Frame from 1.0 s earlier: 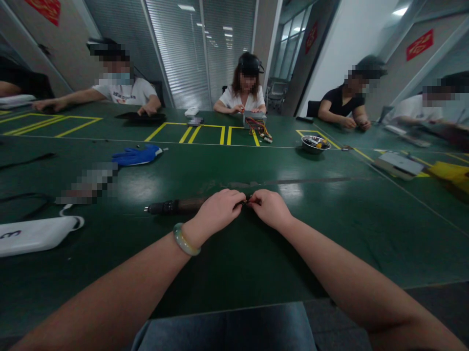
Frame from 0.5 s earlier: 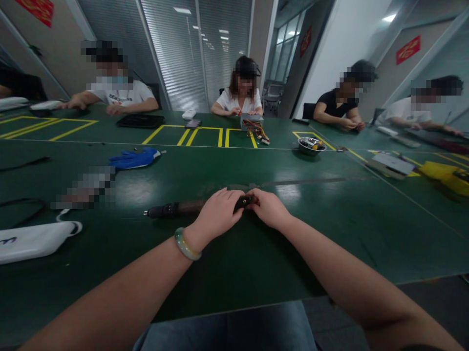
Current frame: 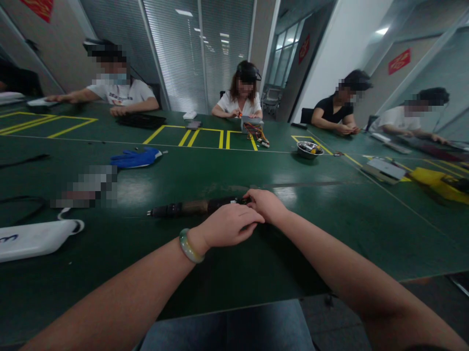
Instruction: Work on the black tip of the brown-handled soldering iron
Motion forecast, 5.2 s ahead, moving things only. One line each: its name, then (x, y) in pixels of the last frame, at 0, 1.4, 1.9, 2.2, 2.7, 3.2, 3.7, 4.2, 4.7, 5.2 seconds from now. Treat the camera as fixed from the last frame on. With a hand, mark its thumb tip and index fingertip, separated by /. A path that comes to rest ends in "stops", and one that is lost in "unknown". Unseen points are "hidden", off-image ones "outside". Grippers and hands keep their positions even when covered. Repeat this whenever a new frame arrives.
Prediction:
brown and black corded soldering iron: (199, 207) hidden hidden hidden (315, 177) (218, 189) (215, 196) (216, 206) (207, 204) (207, 203)
left hand: (254, 226)/(263, 223) (251, 235)/(259, 235) (252, 235)/(259, 233) (253, 234)/(260, 233) (254, 232)/(262, 231) (237, 201)/(239, 180) (241, 201)/(239, 185) (248, 214)/(253, 200) (242, 209)/(247, 196) (243, 208)/(250, 201)

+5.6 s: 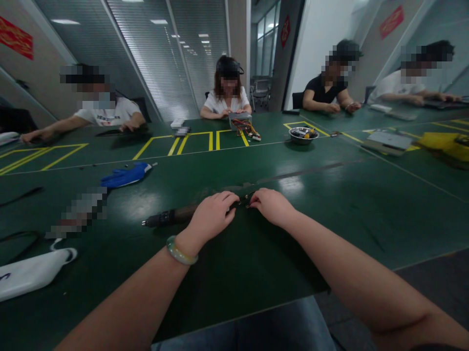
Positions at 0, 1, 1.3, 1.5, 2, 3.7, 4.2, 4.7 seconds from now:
brown and black corded soldering iron: (195, 212) (192, 212) (193, 213) (193, 213) (193, 213) (271, 188) (324, 185) (391, 180)
left hand: (235, 209)/(240, 202) (234, 210)/(240, 202) (235, 210)/(240, 202) (235, 210)/(240, 201) (235, 210)/(240, 202) (238, 238)/(244, 238) (242, 236)/(246, 235) (244, 237)/(246, 235)
right hand: (251, 205)/(251, 205) (246, 204)/(246, 203) (246, 202)/(246, 201) (246, 202)/(246, 201) (245, 203)/(245, 203) (313, 189)/(309, 187) unknown

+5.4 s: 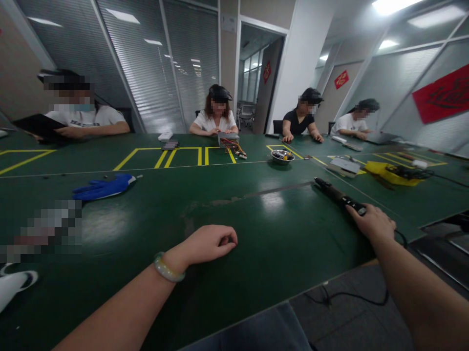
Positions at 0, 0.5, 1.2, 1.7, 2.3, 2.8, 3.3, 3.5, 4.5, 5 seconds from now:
brown and black corded soldering iron: (340, 197) (294, 202) (200, 214) (191, 218) (192, 216) (190, 218) (192, 220) (190, 221) (189, 221) (187, 222)
left hand: (234, 246)/(235, 245) (237, 245)/(236, 243) (229, 224)/(227, 198) (224, 213)/(223, 204) (217, 205)/(218, 199) (216, 206)/(216, 199) (229, 220)/(227, 207) (230, 225)/(227, 211) (228, 222)/(228, 214) (227, 222)/(228, 216)

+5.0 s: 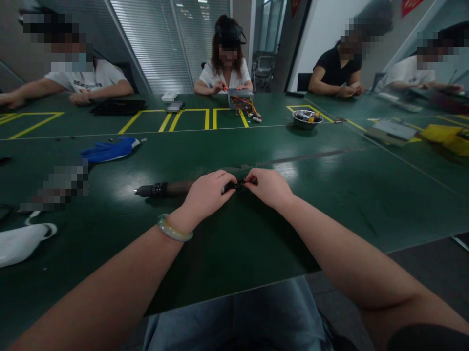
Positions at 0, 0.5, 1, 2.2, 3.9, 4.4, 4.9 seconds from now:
brown and black corded soldering iron: (189, 188) (188, 188) (188, 188) (189, 188) hidden hidden (370, 168)
left hand: (234, 191)/(236, 184) (235, 190)/(236, 184) (234, 191)/(237, 185) (235, 190)/(241, 182) (238, 208)/(246, 204) (238, 209)/(246, 206) (245, 210)/(253, 208)

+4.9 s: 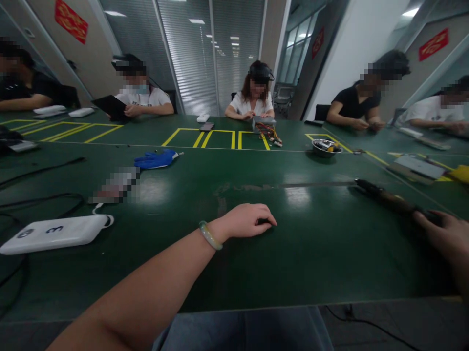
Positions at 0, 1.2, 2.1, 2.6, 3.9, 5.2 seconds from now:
brown and black corded soldering iron: (394, 202) (226, 198) (223, 211) (220, 208) stops
left hand: (270, 227)/(277, 226) (257, 204)/(258, 187) (270, 221)/(269, 208) (262, 214)/(265, 205) stops
right hand: (411, 212)/(424, 209) (291, 209)/(298, 196) (288, 208)/(283, 204) (284, 215)/(279, 208) (276, 212)/(276, 213) (268, 209)/(270, 211)

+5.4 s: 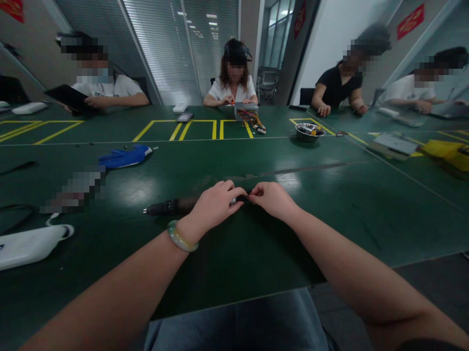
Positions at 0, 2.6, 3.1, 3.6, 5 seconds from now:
brown and black corded soldering iron: (196, 204) hidden (390, 177) (369, 177) (200, 197)
left hand: (242, 203)/(244, 195) (243, 218)/(250, 217) (243, 218)/(251, 216) (248, 218)/(257, 215) (242, 198)/(238, 182)

